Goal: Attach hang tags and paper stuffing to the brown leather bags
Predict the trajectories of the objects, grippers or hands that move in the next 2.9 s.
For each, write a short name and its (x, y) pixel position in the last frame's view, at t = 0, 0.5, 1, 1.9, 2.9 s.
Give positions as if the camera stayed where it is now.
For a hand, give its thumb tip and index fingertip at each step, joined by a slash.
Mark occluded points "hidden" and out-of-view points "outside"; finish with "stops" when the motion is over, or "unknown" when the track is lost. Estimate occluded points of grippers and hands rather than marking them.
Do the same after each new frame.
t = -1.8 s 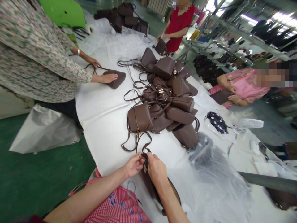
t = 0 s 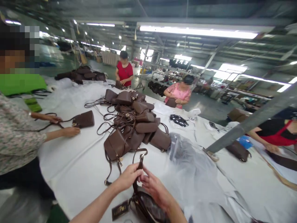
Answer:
brown leather shoulder bag: (149, 208) (162, 217) outside (153, 205) (151, 212)
dark hang tag with gold lettering: (121, 210) outside outside (126, 208) hidden
left hand: (143, 172)/(145, 172) (131, 168)/(131, 168) (159, 184)/(159, 184) (129, 152)/(130, 155) (154, 173)/(153, 182)
right hand: (144, 179)/(140, 170) (270, 177)/(257, 168) outside/(188, 211) outside (160, 206)/(152, 190)

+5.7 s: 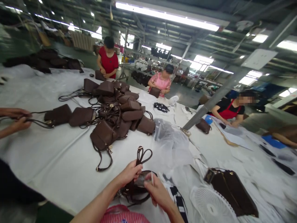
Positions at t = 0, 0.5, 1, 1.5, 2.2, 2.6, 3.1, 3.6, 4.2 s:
brown leather shoulder bag: (141, 185) (135, 185) (137, 189) (140, 185) (137, 184) (141, 185) (142, 185) (143, 185) (148, 184)
white paper strip: (152, 179) (141, 166) (141, 164) (141, 162) (144, 173) (145, 169) (146, 177) (146, 177) (147, 168)
left hand: (144, 166)/(140, 168) (140, 165)/(139, 165) (141, 175)/(147, 159) (143, 164)/(144, 161) (143, 163)/(142, 169) (143, 167)/(147, 164) (145, 174)/(151, 171) (144, 173)/(147, 175) (144, 181)/(149, 185)
right hand: (143, 182)/(146, 180) (140, 171)/(142, 175) (141, 170)/(143, 173) (143, 159)/(143, 168) (142, 176)/(140, 166) (145, 166)/(145, 170) (146, 168)/(148, 166) (146, 165)/(146, 169) (150, 151)/(149, 156)

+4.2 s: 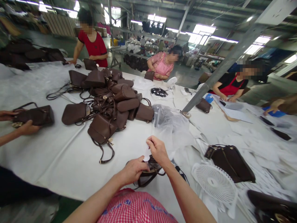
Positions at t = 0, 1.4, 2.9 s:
brown leather shoulder bag: (148, 172) (143, 166) (141, 160)
white paper strip: (147, 157) (141, 147) (144, 155)
left hand: (144, 170)/(150, 173) (142, 153)/(140, 135) (138, 163)/(141, 163)
right hand: (147, 141)/(147, 145) (162, 159)/(154, 153) (142, 147)/(147, 151)

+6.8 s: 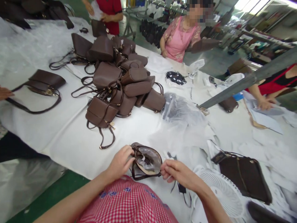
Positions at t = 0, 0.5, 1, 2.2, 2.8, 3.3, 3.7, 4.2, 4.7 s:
brown leather shoulder bag: (146, 162) (148, 162) (151, 166) (153, 167) (154, 168) (152, 166) (152, 167) (151, 166) (149, 159)
left hand: (135, 159)/(137, 157) (137, 165)/(135, 159) (138, 156)/(141, 154) (141, 145)/(139, 145) (141, 163)/(143, 160) (143, 145)/(148, 138) (133, 161)/(144, 155) (143, 152)/(142, 156) (138, 152)/(142, 155)
right hand: (162, 168)/(159, 173) (134, 189)/(134, 172) (175, 182)/(169, 178) (164, 173)/(157, 165) (171, 171)/(165, 161) (163, 172)/(163, 168) (164, 173)/(165, 172) (155, 172)/(153, 167) (145, 159)/(141, 154)

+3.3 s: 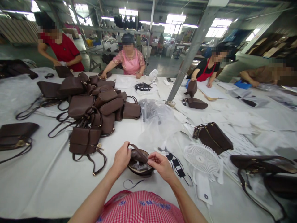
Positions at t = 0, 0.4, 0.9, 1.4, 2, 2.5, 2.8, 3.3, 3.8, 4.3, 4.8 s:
brown leather shoulder bag: (140, 163) (140, 163) (140, 163) (140, 161) (139, 162) (141, 162) (140, 165) (141, 165) (140, 164) (138, 163) (147, 170)
left hand: (128, 150)/(131, 143) (123, 166)/(132, 158) (130, 156)/(131, 159) (128, 159)/(132, 160) (136, 161)/(139, 162) (145, 170)/(148, 168) (145, 174)/(148, 177) (141, 173)/(151, 164) (148, 168)/(152, 168) (149, 164)/(150, 167) (135, 160)/(136, 163)
right hand: (148, 162)/(149, 160) (150, 162)/(151, 162) (144, 167)/(141, 163) (137, 163)/(132, 161) (136, 159)/(134, 159) (158, 165)/(150, 161) (156, 170)/(152, 168) (155, 168)/(152, 171) (159, 167)/(159, 163) (151, 167)/(151, 167) (162, 169)/(162, 169)

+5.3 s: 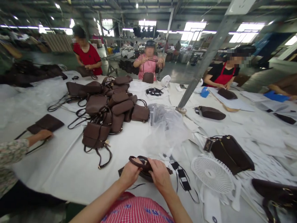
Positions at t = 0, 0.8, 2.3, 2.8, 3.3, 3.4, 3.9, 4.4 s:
left hand: (141, 167)/(144, 166) (131, 162)/(135, 158) (136, 162)/(139, 165) (139, 164)/(141, 167) (136, 167)/(139, 163) (137, 166)/(140, 164) (137, 163)/(141, 163) (136, 166)/(138, 165)
right hand: (152, 171)/(147, 159) (144, 172)/(144, 166) (145, 165)/(138, 161) (145, 166)/(140, 162) (144, 163)/(141, 164) (145, 162)/(141, 165) (150, 167)/(147, 166) (149, 173)/(146, 164)

